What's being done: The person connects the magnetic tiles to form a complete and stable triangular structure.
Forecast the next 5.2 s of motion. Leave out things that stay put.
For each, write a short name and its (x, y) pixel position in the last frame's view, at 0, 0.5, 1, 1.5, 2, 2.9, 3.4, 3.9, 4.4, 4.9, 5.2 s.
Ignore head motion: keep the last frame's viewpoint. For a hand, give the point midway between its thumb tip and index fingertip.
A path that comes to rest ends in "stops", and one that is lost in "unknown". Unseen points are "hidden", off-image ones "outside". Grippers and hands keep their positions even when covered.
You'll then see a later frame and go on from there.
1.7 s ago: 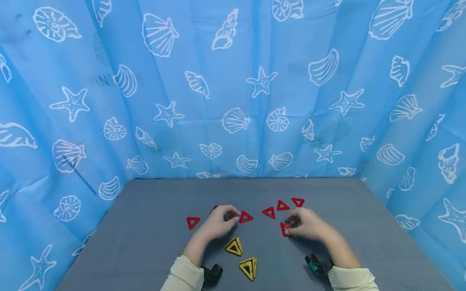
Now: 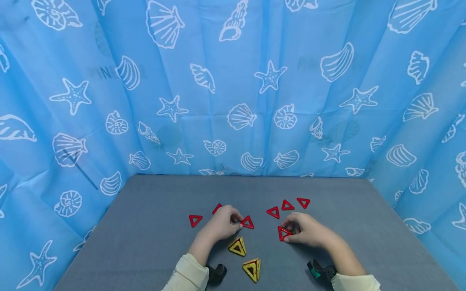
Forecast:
red and yellow triangular magnetic tile: (284, 234) (278, 234) (277, 233) (273, 231) (266, 227) (256, 222) stops
red and yellow triangular magnetic tile: (218, 209) (218, 209) (218, 209) (218, 209) (218, 209) (218, 209) (218, 209) (218, 210) (220, 211) (223, 208) (228, 209)
left hand: (247, 225) (247, 227) (247, 227) (246, 228) (247, 228) (246, 230) (234, 211) (224, 208) (224, 212) (228, 209) (229, 209)
right hand: (287, 235) (282, 236) (280, 235) (277, 233) (269, 227) (259, 223) stops

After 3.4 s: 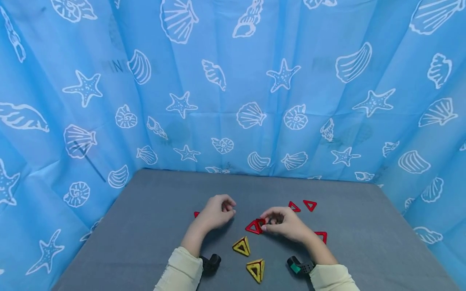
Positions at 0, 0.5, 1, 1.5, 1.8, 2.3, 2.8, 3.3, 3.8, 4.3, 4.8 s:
red and yellow triangular magnetic tile: (223, 208) (224, 208) (226, 210) (229, 206) (234, 208) (235, 213) (235, 212) (239, 215) (241, 220) (246, 224) (249, 225)
left hand: (240, 210) (230, 207) (230, 211) (233, 208) (234, 208) (240, 219) (238, 217) (243, 216) (245, 221) (251, 222) (254, 222)

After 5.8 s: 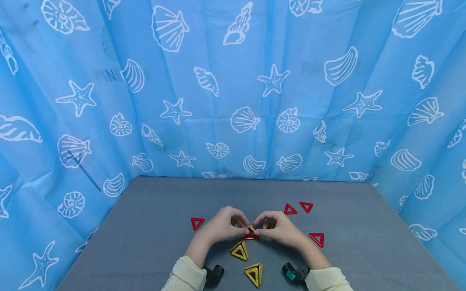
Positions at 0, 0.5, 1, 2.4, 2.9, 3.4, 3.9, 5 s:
red and yellow triangular magnetic tile: hidden hidden hidden (275, 218) (269, 220) (263, 226) (258, 226) (254, 227)
right hand: (260, 228) (260, 228) (262, 224) (279, 219) (272, 220) (265, 226) (261, 227) (257, 227)

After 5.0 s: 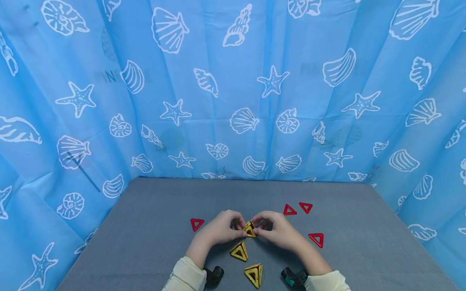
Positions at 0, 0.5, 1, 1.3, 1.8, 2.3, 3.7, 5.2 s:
red and yellow triangular magnetic tile: (197, 224) (197, 224) (197, 224) (197, 224) (197, 225) (197, 225) (205, 218) (229, 219)
red and yellow triangular magnetic tile: (290, 210) (290, 210) (290, 210) (290, 210) (290, 210) (291, 210) (288, 213) (277, 213)
left hand: (251, 232) (251, 233) (249, 232) (242, 226) (227, 218) (209, 218) (206, 221) (229, 220)
right hand: (257, 228) (256, 228) (259, 225) (270, 218) (289, 210) (294, 210) (294, 214) (283, 213)

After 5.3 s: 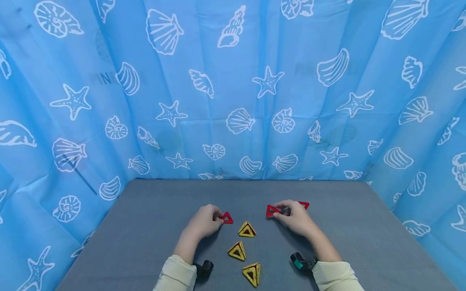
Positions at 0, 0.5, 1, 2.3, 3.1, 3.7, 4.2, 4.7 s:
red and yellow triangular magnetic tile: (272, 211) (258, 212) (244, 212) (239, 213) (235, 212) (232, 215) (231, 215) (229, 214)
left hand: (228, 220) (231, 221) (233, 222) (235, 221) (237, 213) (237, 216) (233, 216) (231, 216)
right hand: (279, 211) (264, 211) (249, 211) (244, 209) (242, 212) (241, 213) (243, 210) (263, 213)

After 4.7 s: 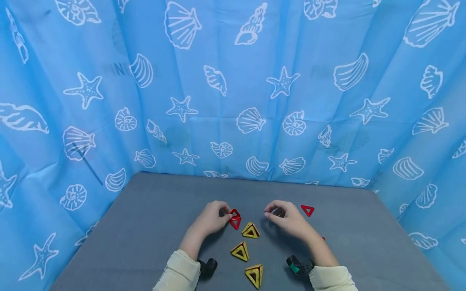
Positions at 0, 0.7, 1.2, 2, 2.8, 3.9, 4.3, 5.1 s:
red and yellow triangular magnetic tile: (319, 242) (319, 242) (318, 242) (315, 239) (300, 223) (248, 214) stops
right hand: (269, 214) (306, 227) (322, 238) (321, 239) (304, 224) (251, 214) stops

